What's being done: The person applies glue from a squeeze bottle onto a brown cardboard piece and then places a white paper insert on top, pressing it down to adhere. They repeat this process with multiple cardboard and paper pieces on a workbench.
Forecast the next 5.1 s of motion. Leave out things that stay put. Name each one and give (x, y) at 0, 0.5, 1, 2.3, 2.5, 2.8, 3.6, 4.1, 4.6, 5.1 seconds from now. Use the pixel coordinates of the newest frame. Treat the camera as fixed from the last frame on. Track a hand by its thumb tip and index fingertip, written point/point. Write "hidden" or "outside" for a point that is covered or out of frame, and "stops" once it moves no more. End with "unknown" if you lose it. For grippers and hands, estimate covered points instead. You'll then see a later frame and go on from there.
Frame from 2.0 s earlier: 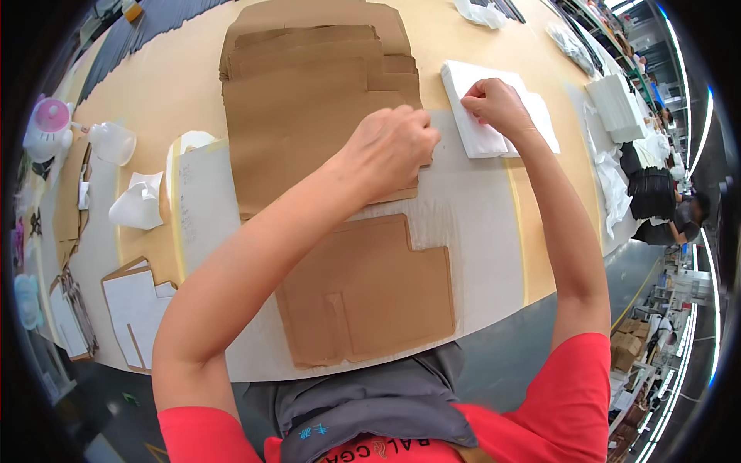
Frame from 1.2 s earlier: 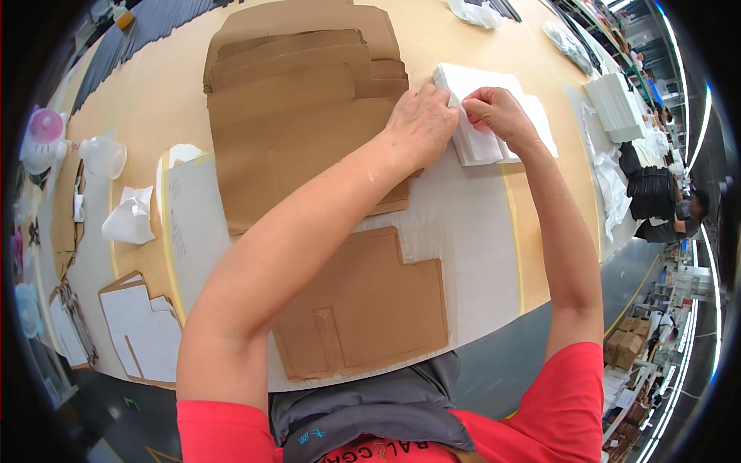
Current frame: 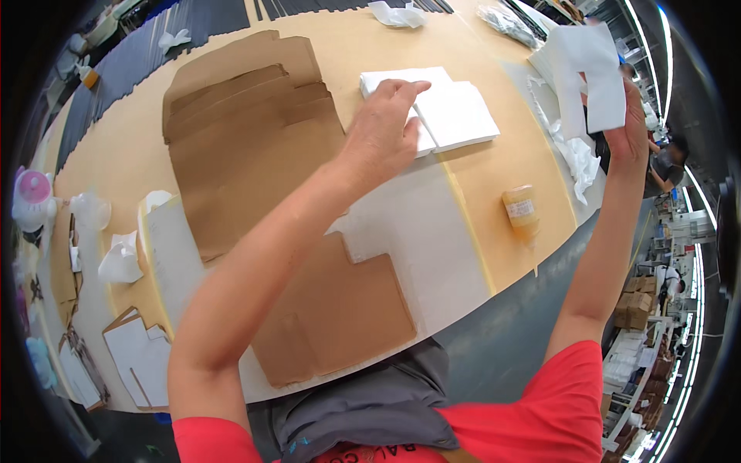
white slotted paper sheet: (585, 72) (283, 286) (291, 330) (319, 310) stops
left hand: (421, 120)/(426, 89) (230, 269)/(303, 201) (207, 313)/(274, 294) (271, 323)/(269, 300) (271, 322)/(270, 299) (273, 320)/(269, 298) (266, 321)/(263, 298) (265, 326)/(236, 287) (272, 325)/(256, 293) (270, 329)/(252, 298)
right hand: (619, 74)/(595, 55) (394, 173)/(378, 126) (386, 318)/(369, 299) (391, 295)/(391, 270) stops

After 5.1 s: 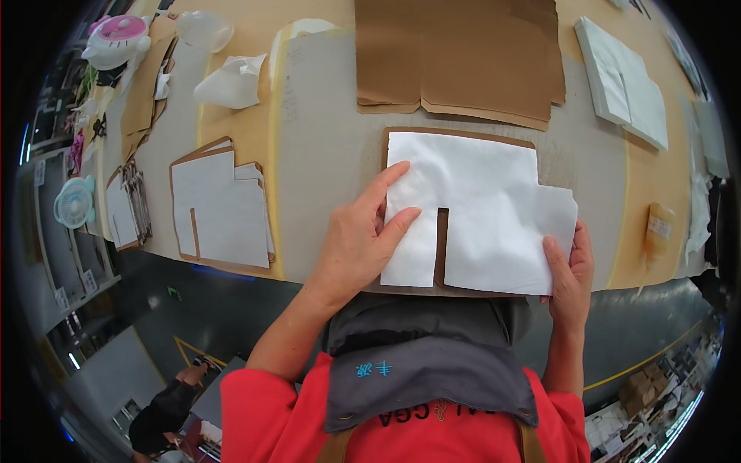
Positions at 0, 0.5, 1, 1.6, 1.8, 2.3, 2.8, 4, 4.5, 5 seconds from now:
white slotted paper sheet: (476, 211) (473, 212) (472, 212) (474, 210) (473, 212) (467, 198) (470, 203) (472, 197) (473, 194) (471, 203)
left hand: (407, 214)/(399, 170) (407, 237)/(395, 184) (398, 247)/(392, 210) (398, 251)/(395, 226) (439, 242)/(448, 210) (521, 242)/(543, 224) (508, 261)/(532, 264) (417, 277)/(434, 276) (413, 279)/(431, 276) (398, 281)/(420, 274)
right hand: (550, 236)/(554, 213) (544, 238)/(550, 213) (534, 246)/(546, 216) (533, 250)/(554, 221) (542, 246)/(556, 221) (542, 253)/(566, 220) (554, 276)/(570, 250) (468, 272)/(463, 268) (481, 262)/(486, 259) (471, 279)/(463, 271)

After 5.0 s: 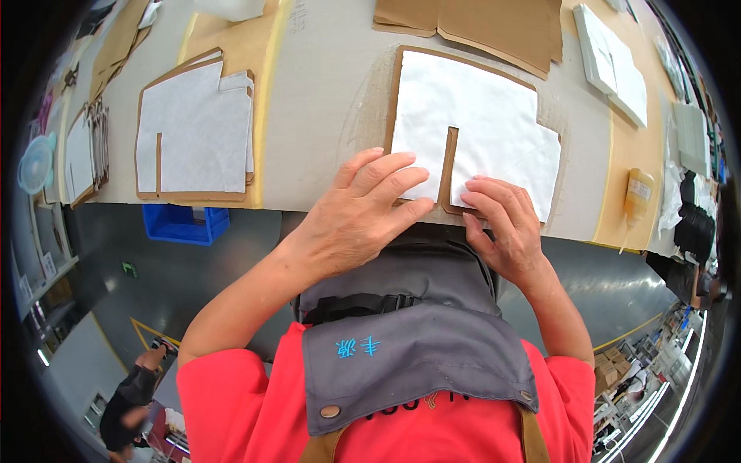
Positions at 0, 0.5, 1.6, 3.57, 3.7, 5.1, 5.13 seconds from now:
white slotted paper sheet: (475, 133) (475, 134) (472, 135) (474, 133) (470, 130) (627, 221) (626, 216)
brown notched cardboard piece: (450, 150) (450, 150) (450, 150) (450, 150) (450, 150) (481, 108) (482, 107)
left hand: (397, 209)/(423, 201) (388, 210)/(412, 194) (385, 191)/(429, 177) (336, 97)/(356, 54) (357, 97)/(390, 62) (372, 78)/(426, 74) (370, 83)/(424, 82)
right hand: (472, 213)/(468, 201) (474, 222)/(462, 200) (451, 250)/(468, 167) (455, 78)/(456, 74) (459, 87)/(458, 80) (683, 213)/(682, 201) (675, 196)/(673, 186)

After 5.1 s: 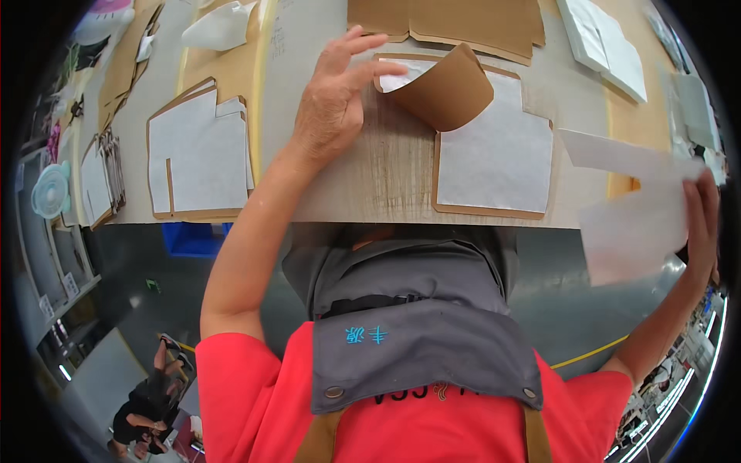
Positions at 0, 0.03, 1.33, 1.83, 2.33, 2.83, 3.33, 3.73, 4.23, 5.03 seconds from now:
white slotted paper sheet: (634, 203) (633, 198) (597, 135) stops
white slotted paper sheet: (492, 156) (492, 158) (451, 170) (453, 173) (184, 162) (191, 157) stops
brown notched cardboard piece: (454, 104) (455, 103) (436, 184) (434, 187) (165, 185) (169, 178) stops
brown notched cardboard piece: (449, 21) (449, 21) (449, 21) (449, 21) (449, 21) outside outside outside (449, 137) (456, 133)
left hand: (351, 90)/(400, 79) (350, 95)/(400, 86) (367, 135)/(363, 98) (366, 155)/(330, 100) (141, 167)/(142, 151) (202, 100)/(193, 81) outside outside (383, 142)/(361, 71) (434, 144)/(427, 97)
right hand: (691, 187)/(690, 174) (681, 170)/(679, 159) (514, 137)/(517, 104) (529, 144)/(534, 130) (198, 103)/(214, 90) (404, 39)/(404, 39) (429, 19)/(431, 6) (578, 16)/(554, 4) (517, 122)/(524, 117) outside

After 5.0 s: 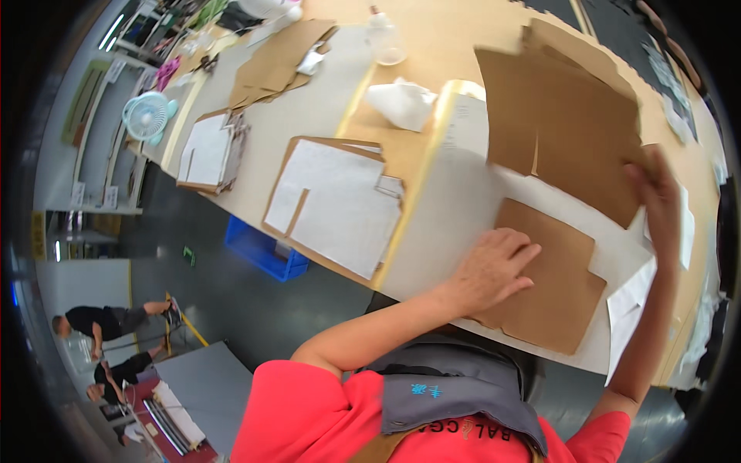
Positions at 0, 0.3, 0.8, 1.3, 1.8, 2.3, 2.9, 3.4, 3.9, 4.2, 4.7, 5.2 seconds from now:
light tan cardboard piece: (562, 130) (358, 38) (273, 75) stops
glue squeeze bottle: (665, 331) (665, 331) (665, 331) (665, 331) (681, 349) (662, 335) (565, 266) (550, 273) (580, 287) (604, 300) (637, 291) (633, 317)
left hand: (525, 282)/(536, 246) (531, 283)/(540, 249) (521, 287)/(532, 257) (572, 301)/(594, 274) (542, 327)/(568, 294) (489, 301)/(503, 272) (486, 295)/(495, 271) unknown
right hand: (629, 164)/(630, 146) (423, 10)/(421, 5) (360, 104)/(384, 73) (678, 314)/(690, 314) (694, 337)/(689, 327) (663, 364)/(666, 314) (519, 306)/(597, 258) (514, 312)/(574, 266) (537, 323)/(604, 290) (558, 329)/(623, 303) (615, 321)/(655, 301) (610, 343)/(650, 319)

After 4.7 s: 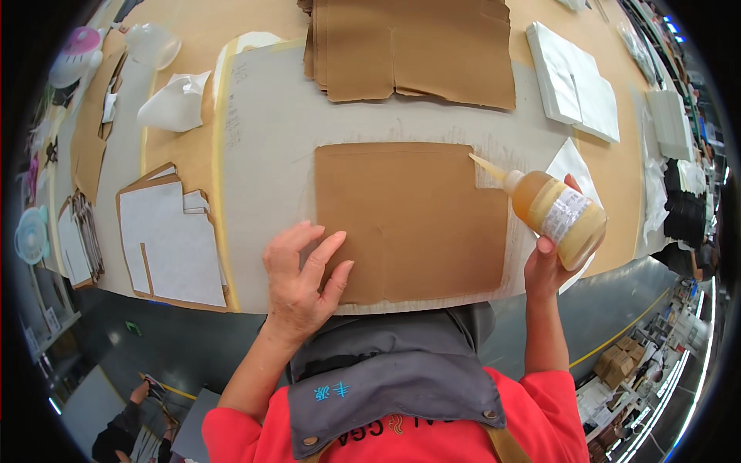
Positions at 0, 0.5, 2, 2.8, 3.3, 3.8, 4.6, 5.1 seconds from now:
glue squeeze bottle: (558, 215) (561, 244) (569, 310) (542, 309) (506, 309) (503, 283) (505, 268) (505, 303)
left hand: (342, 263)/(339, 237) (340, 262)/(338, 236) (332, 251)/(332, 230) (333, 253)/(333, 231) (337, 252)/(335, 230) (332, 252)/(329, 232) stops
right hand: (539, 249)/(591, 199) (541, 275)/(591, 221) (567, 330)/(592, 289) (556, 326)/(556, 288) (522, 329)/(527, 277) (480, 331)/(551, 233) (498, 304)/(546, 220) (490, 340)/(543, 262)

